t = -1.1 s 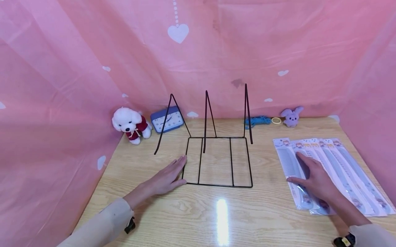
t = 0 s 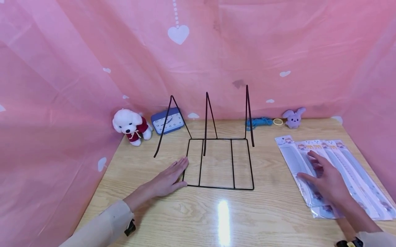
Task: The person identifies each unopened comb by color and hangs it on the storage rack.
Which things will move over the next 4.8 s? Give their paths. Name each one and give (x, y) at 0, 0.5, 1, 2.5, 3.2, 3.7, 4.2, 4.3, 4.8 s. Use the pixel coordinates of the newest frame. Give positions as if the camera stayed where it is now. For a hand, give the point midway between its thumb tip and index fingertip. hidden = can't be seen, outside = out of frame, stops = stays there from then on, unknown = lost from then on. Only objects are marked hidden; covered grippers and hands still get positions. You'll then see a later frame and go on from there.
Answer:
blue comb in clear packet: (299, 170) (303, 168) (308, 164) (297, 135) (262, 170) (252, 188) (252, 189) (253, 188) (252, 183)
right hand: (308, 162) (311, 163) (319, 159) (304, 143) (273, 175) (262, 190) (261, 187) (261, 186) (261, 182)

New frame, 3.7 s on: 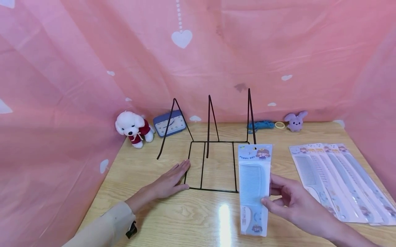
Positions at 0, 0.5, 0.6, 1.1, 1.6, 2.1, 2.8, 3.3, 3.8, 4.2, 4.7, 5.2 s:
blue comb in clear packet: (254, 191) (255, 191) (255, 191) (254, 186) (252, 173) (250, 151) (249, 129) (248, 123) stops
right hand: (264, 193) (264, 189) (263, 188) (263, 185) (264, 178) (263, 157) (262, 133) (261, 126) (279, 123) (301, 133) (320, 156) (325, 173)

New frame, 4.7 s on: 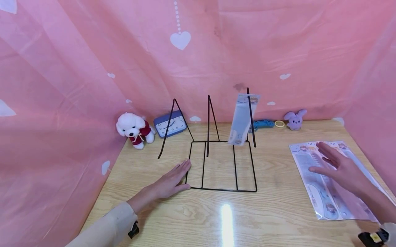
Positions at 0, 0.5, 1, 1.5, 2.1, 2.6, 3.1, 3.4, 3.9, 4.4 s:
blue comb in clear packet: (313, 179) (313, 179) (313, 179) (313, 179) (314, 177) (315, 177) (317, 175) (318, 172) (320, 164) (318, 145)
right hand: (320, 154) (325, 171) (321, 177) (322, 179) (323, 176) (325, 177) (327, 176) (329, 174) (334, 166) (331, 155)

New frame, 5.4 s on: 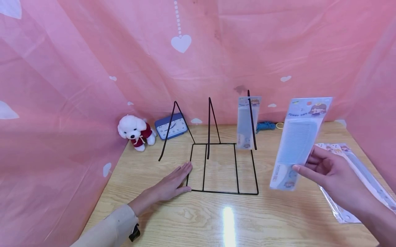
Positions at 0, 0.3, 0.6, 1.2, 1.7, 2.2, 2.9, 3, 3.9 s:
blue comb in clear packet: (298, 145) (283, 157) (265, 172) (254, 185) (253, 182) (252, 159) (248, 137) (248, 135) (247, 129)
right hand: (300, 159) (285, 169) (273, 183) (269, 200) (267, 195) (263, 170) (258, 145) (258, 143) (257, 137)

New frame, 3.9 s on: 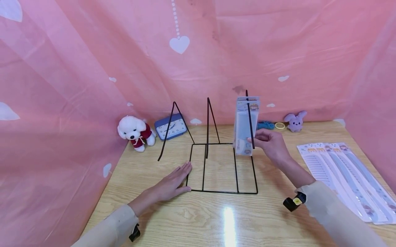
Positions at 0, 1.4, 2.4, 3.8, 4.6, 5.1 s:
pale pink wide-tooth comb in packet: (325, 180) (325, 180) (325, 180) (330, 172) (330, 157) (326, 144)
right hand: (256, 137) (324, 150) (334, 176) (342, 170) (345, 155) (339, 145)

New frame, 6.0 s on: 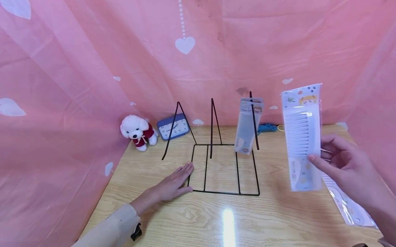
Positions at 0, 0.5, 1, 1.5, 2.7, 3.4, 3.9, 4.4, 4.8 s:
pale pink wide-tooth comb in packet: (303, 139) (269, 165) (228, 191) (220, 196) (215, 155) (214, 134) (214, 128) stops
right hand: (315, 153) (279, 177) (246, 202) (237, 206) (228, 160) (227, 137) (227, 132) (229, 135) (233, 149)

